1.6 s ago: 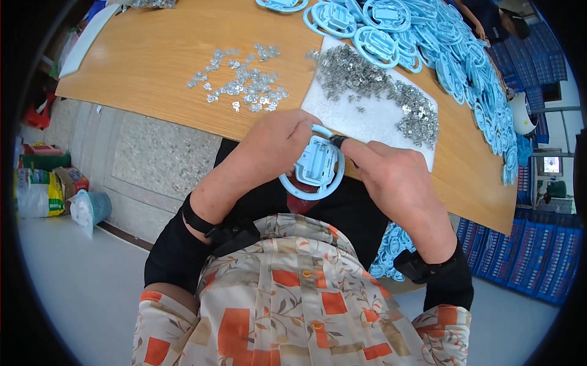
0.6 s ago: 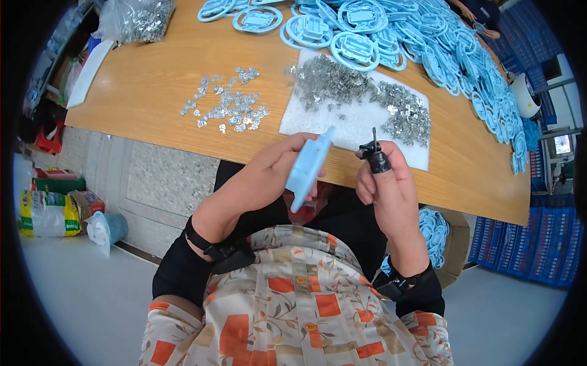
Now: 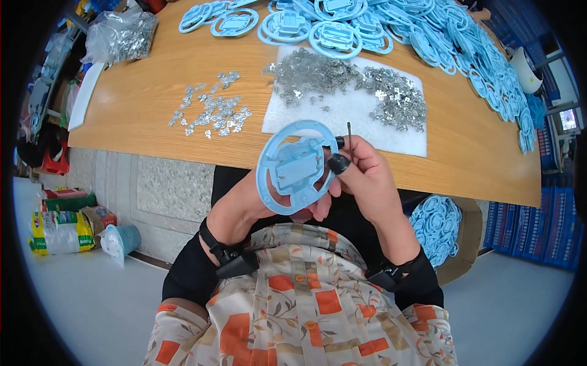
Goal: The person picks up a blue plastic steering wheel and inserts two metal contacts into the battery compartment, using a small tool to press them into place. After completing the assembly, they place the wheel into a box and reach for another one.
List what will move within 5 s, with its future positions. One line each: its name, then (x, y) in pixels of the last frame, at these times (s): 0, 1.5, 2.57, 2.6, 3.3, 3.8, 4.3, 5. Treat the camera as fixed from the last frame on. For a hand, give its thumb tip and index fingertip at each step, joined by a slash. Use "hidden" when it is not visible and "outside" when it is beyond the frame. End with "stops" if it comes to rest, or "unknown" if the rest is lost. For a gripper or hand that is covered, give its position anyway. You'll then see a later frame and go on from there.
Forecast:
blue plastic steering wheel: (336, 38) (330, 31) (304, 182) (303, 182) (311, 163) (315, 142) (326, 149) (327, 149)
thin metal hand tool: (350, 142) (440, 211) (345, 116) (341, 115) (361, 125) (390, 137) (388, 146) (356, 141)
small metal contact: hidden hidden hidden hidden (326, 127) (355, 149) (356, 138) hidden
left hand: (309, 159)/(333, 156) (348, 27)/(341, 9) (295, 140)/(307, 148) (295, 140)/(307, 148) (319, 128)/(319, 131) (310, 120)/(307, 105) (324, 142)/(323, 127) (326, 136)/(324, 128)
right hand: (334, 163)/(328, 148) (442, 218)/(436, 212) (347, 124)/(347, 110) (343, 118)/(342, 105) (342, 143)/(340, 128) (366, 153)/(358, 144) (365, 151)/(370, 133) (361, 149)/(363, 128)

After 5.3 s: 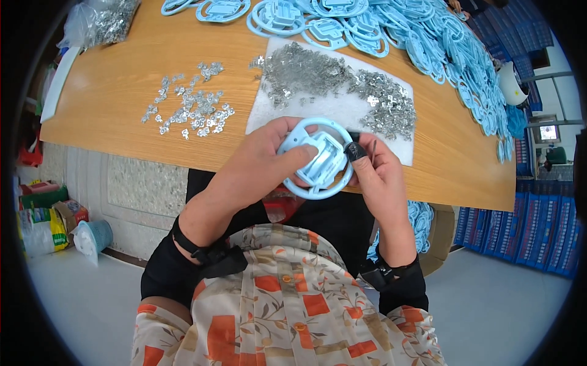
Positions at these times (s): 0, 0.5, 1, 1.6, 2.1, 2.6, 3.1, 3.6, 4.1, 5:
blue plastic steering wheel: (316, 158) (309, 179) (292, 197) (219, 224) (222, 228) (243, 194) (182, 202) (196, 222) (229, 235) (208, 230)
thin metal hand tool: (373, 154) (393, 163) (324, 165) (244, 169) (250, 190) (268, 173) (287, 155) (239, 168) (261, 192) (226, 157)
left hand: (312, 151)/(314, 135) (304, 155)/(319, 135) (295, 172)/(313, 166) (211, 205)/(228, 182) (224, 193)/(238, 187) (243, 143)/(259, 135) (175, 151)/(191, 161) (193, 175)/(206, 186) (238, 194)/(250, 194) (207, 194)/(218, 200)
right hand: (359, 151)/(360, 140) (350, 165)/(337, 155) (317, 181)/(317, 162) (253, 164)/(242, 146) (264, 187)/(251, 167) (294, 140)/(287, 123) (289, 153)/(280, 134) (251, 165)/(241, 152) (270, 193)/(263, 177) (229, 159)/(219, 139)

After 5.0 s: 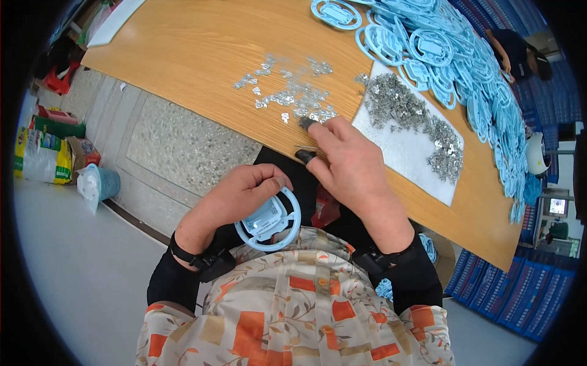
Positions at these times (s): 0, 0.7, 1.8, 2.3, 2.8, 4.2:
blue plastic steering wheel: (267, 218) (308, 206) (351, 194) (359, 176) stops
thin metal hand tool: (316, 154) (356, 180) (416, 160) (408, 183) (379, 162) (377, 161)
small metal contact: hidden (341, 176) (381, 170) (385, 165) hidden hidden
left hand: (280, 182)/(286, 191) (335, 175)/(336, 175) (373, 162)/(371, 162) (358, 148)/(365, 144) stops
right hand: (317, 156)/(317, 136) (352, 191)/(357, 180) (389, 181)/(387, 175) (391, 183)/(393, 174) (381, 181)/(386, 169) (394, 192)/(390, 177)

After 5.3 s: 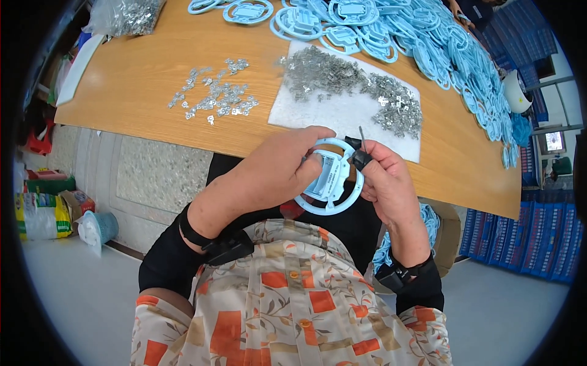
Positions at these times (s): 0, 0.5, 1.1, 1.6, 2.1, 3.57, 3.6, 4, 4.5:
blue plastic steering wheel: (327, 177) (312, 160) (320, 154) (350, 184) (334, 182) (327, 170) (329, 170) (337, 147) (336, 149)
thin metal hand tool: (362, 141) (359, 147) (380, 193) (391, 186) (369, 117) (375, 127) (380, 126) (397, 141) (378, 137)
left hand: (314, 154)/(328, 135) (327, 147)/(343, 158) (323, 141)/(347, 147) (356, 180)/(358, 162) (344, 158)/(345, 158) (349, 144)/(345, 138) (348, 143)/(345, 136) (333, 128)/(330, 122) (332, 129)/(329, 120)
right hand: (360, 155)/(350, 148) (339, 161)/(342, 135) (348, 198)/(360, 166) (373, 197)/(368, 173) (378, 129)/(379, 119) (373, 157)/(376, 148) (374, 155)/(376, 147) (374, 155)/(379, 149) (362, 152)/(369, 142)

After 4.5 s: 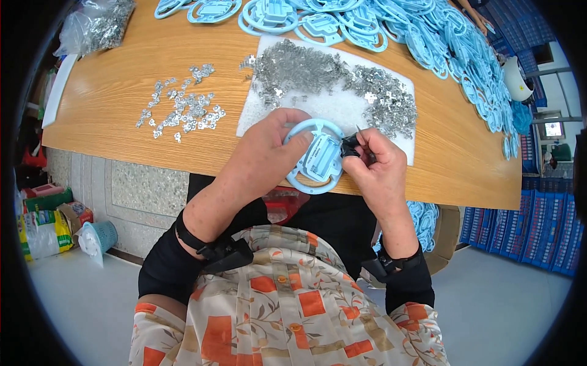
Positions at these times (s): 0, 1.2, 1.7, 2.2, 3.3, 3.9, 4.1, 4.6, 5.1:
blue plastic steering wheel: (316, 156) (316, 157) (316, 156) (315, 156) (325, 171) (309, 163) (302, 155) (328, 203) (409, 226)
thin metal hand tool: (364, 140) (342, 146) (333, 139) (334, 141) hidden (349, 189) (335, 218) (395, 176) hidden
left hand: (309, 136)/(308, 123) (317, 139)/(305, 124) (318, 140)/(304, 125) (318, 139)/(305, 123) (326, 163)/(331, 137) (327, 158)/(347, 149) (323, 140)/(333, 122) (334, 221)/(368, 213) (341, 196)/(349, 208)
right hand: (346, 157)/(355, 146) (353, 174)/(352, 147) (361, 163)/(350, 148) (358, 155)/(345, 146) (375, 167)/(361, 156) (342, 197)/(341, 175) (328, 217)/(334, 194) (375, 191)/(365, 177) (433, 234)/(429, 235)

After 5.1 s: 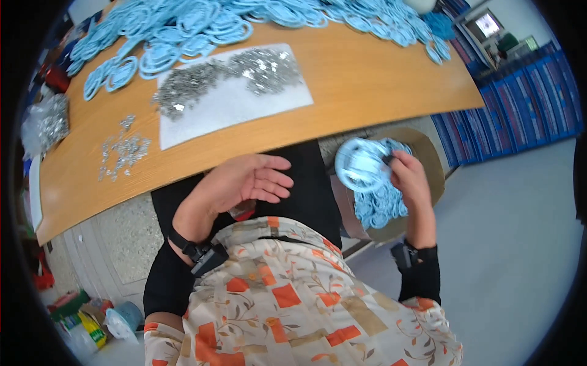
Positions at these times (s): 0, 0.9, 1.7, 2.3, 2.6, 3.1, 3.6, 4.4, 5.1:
blue plastic steering wheel: (197, 16) (206, 13) (202, 149) (196, 160) (196, 159) (193, 127) (202, 128) (206, 137) (202, 135)
thin metal hand tool: hidden hidden hidden (280, 77) (265, 78) (249, 96) (247, 82) (230, 122) (237, 116)
left hand: (267, 159)/(285, 168) (227, 168)/(245, 168) (198, 137)/(208, 123) (200, 145)/(212, 139) (200, 145)/(212, 139) (221, 110)/(222, 110) (219, 113)/(224, 112) (211, 121)/(219, 117) (209, 123)/(219, 119)
right hand: (391, 161)/(388, 163) (235, 7)/(243, 0) (263, 145)/(253, 124) (282, 85)/(278, 75) (275, 87)/(269, 78) (252, 105)/(248, 94) (250, 108)/(244, 101) (243, 132)/(236, 115) (260, 127)/(244, 113)

